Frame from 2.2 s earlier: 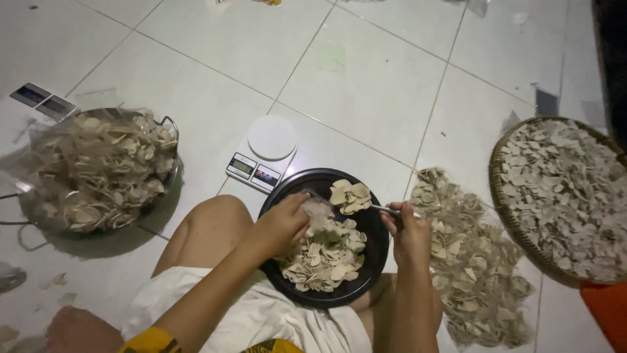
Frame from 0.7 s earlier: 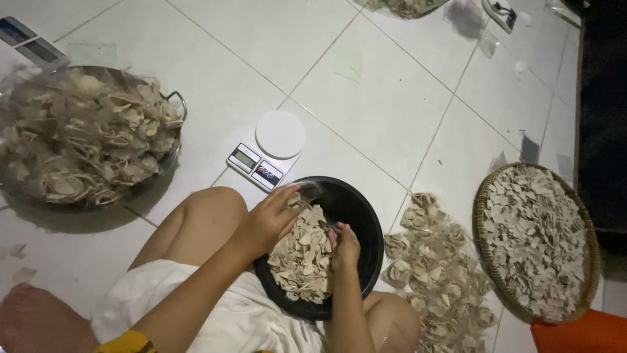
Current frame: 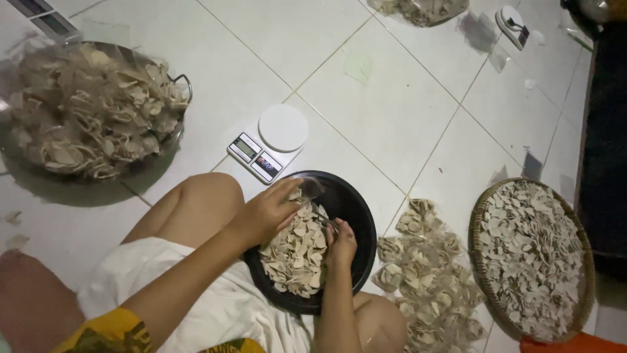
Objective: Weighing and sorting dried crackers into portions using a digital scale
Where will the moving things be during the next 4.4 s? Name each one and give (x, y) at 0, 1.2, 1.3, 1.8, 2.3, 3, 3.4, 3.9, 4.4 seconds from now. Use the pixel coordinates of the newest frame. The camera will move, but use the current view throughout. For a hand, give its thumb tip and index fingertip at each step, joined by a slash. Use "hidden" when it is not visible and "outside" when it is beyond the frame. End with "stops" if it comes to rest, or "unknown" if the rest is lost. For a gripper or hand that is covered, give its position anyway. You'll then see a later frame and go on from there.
metal spoon: (326, 222) (321, 225) (319, 224) (322, 222) (333, 221) (365, 209) (348, 229) (324, 227) (340, 230)
small clear plastic bag of crackers: (303, 193) (294, 187) (294, 187) (296, 190) (304, 198) (316, 203) (306, 195) (309, 197) (310, 201)
left hand: (298, 211)/(298, 206) (289, 205)/(288, 201) (290, 206)/(290, 202) (291, 209)/(291, 204) (300, 217)/(300, 212) (306, 224)/(308, 221) stops
right hand: (346, 221)/(340, 219) (343, 228)/(336, 226) (342, 225)/(335, 223) (342, 222)/(335, 220) (357, 224)/(348, 221) (374, 216)/(371, 217) (363, 230)/(357, 229) (345, 230)/(338, 227) (363, 235)/(355, 232)

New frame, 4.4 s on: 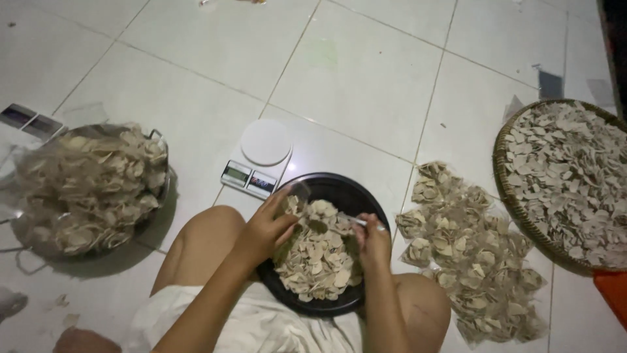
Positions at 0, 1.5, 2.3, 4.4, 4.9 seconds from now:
metal spoon: (349, 218) (336, 217) (339, 204) hidden hidden
small clear plastic bag of crackers: (295, 203) (295, 204) (303, 205) (267, 138) (267, 138)
right hand: (373, 215)/(365, 215) (353, 212)/(346, 211) (367, 188)/(360, 195) unknown

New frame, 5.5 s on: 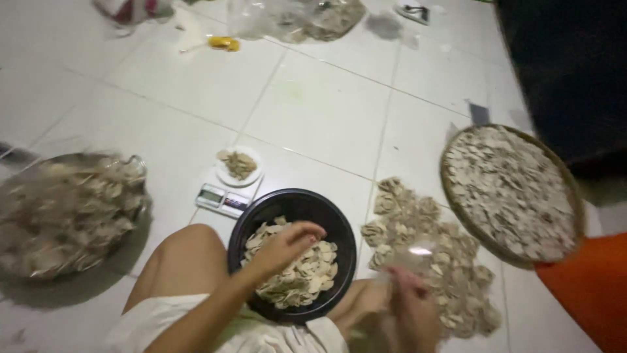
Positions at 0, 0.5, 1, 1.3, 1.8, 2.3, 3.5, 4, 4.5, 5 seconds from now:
metal spoon: hidden (315, 306) (317, 293) (328, 292) (350, 302) (336, 294) (297, 235) (316, 228) (311, 200) (323, 231)
small clear plastic bag of crackers: (411, 263) (314, 251) (309, 243) (319, 238) (335, 254) (313, 240) (237, 209) (259, 211) (289, 217) (253, 205)
left hand: (314, 238)/(323, 234) (281, 246)/(314, 231) (291, 240)/(291, 236) (303, 245)/(301, 242) (304, 252)/(303, 229) (300, 246)/(300, 238) (224, 216)/(226, 213) (244, 215)/(247, 212) (281, 234)/(280, 230) (243, 223)/(243, 219)
right hand: (400, 273)/(389, 269) (343, 265)/(328, 274) (338, 260)/(330, 242) (343, 266)/(341, 244) (353, 262)/(357, 267) (324, 254)/(328, 256) (315, 224)/(307, 227) (344, 216)/(334, 222) (327, 191)/(321, 197) (340, 224)/(334, 225)

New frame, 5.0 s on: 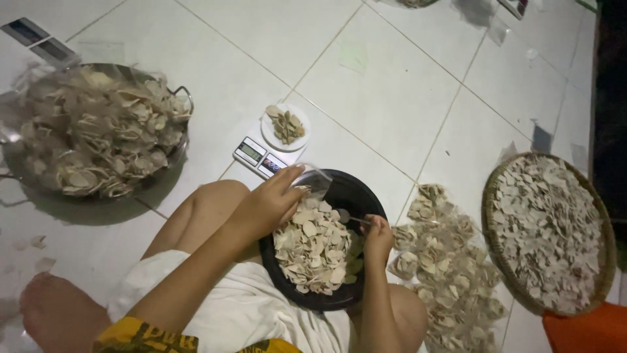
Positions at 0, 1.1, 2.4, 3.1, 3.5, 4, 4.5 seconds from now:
metal spoon: (357, 220) (326, 218) (364, 204) (350, 217) (328, 213) (339, 216) (370, 193)
small clear plastic bag of crackers: (312, 183) (302, 186) (339, 202) (305, 185) (304, 183) (307, 184) (331, 195)
left hand: (297, 200)/(298, 196) (288, 199)/(290, 194) (327, 216)/(330, 214) (298, 201)/(296, 199) (298, 203)/(297, 200) (298, 202)/(298, 200) (321, 213)/(326, 208)
right hand: (377, 218)/(369, 217) (348, 213)/(338, 212) (385, 206)/(377, 206) (370, 217)/(366, 216) (354, 213)/(344, 211) (367, 213)/(356, 213) (398, 193)/(386, 193)

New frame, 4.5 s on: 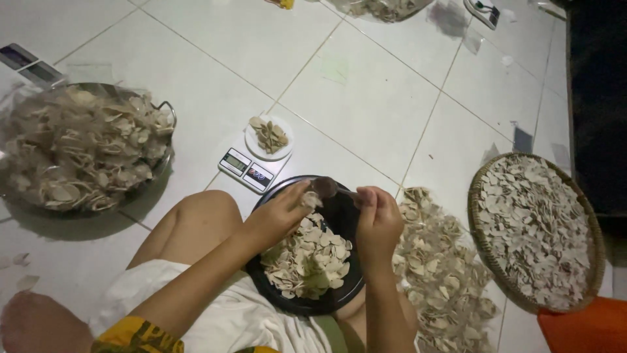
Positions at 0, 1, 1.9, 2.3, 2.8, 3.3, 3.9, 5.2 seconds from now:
metal spoon: (345, 192) (324, 226) (372, 221) (357, 212) (364, 222) (383, 241) hidden (318, 146)
small clear plastic bag of crackers: (268, 134) (268, 134) (268, 134) (268, 134) (268, 134) (268, 134) (268, 134) (306, 126)
small clear plastic bag of crackers: (311, 198) (291, 190) (315, 209) (323, 212) (328, 220) (330, 213) (261, 180) (268, 130)
left hand: (302, 216)/(307, 211) (287, 209)/(285, 207) (309, 225)/(312, 221) (316, 231)/(317, 229) (321, 237)/(324, 234) (323, 233)/(325, 227) (262, 202)/(266, 196) (271, 143)/(274, 138)
right hand: (371, 191)/(360, 192) (346, 221)/(337, 221) (414, 221)/(398, 222) (390, 214)/(374, 215) (387, 232)/(379, 231) (430, 260)/(414, 254) (347, 157)/(340, 159) (321, 112)/(319, 110)

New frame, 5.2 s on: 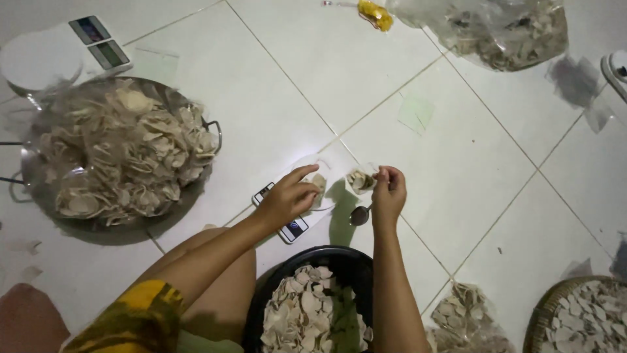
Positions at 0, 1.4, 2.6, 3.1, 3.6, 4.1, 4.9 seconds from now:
metal spoon: (367, 209) (288, 290) hidden hidden hidden hidden hidden
small clear plastic bag of crackers: (361, 179) (256, 251) (88, 133) (82, 130) hidden hidden hidden
left hand: (314, 195)/(318, 192) (277, 275)/(280, 215) (78, 156)/(86, 133) (85, 160)/(79, 118) (47, 154)/(39, 133) (216, 229)/(227, 225) outside
right hand: (384, 171)/(382, 168) (295, 217)/(293, 219) unknown

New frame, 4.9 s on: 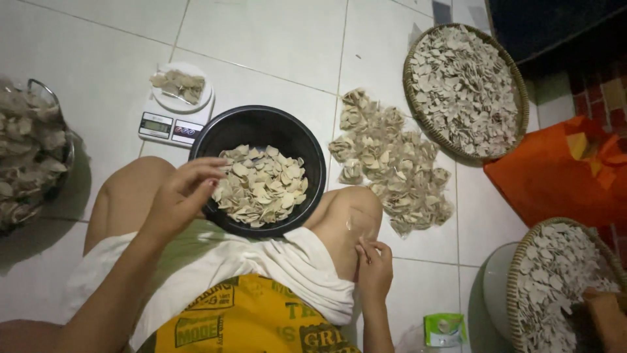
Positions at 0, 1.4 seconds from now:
empty small clear plastic bag: (357, 227) (286, 221)
left hand: (213, 182)/(225, 179) (283, 213)/(285, 208)
right hand: (361, 250)/(363, 241) (289, 230)/(295, 223)

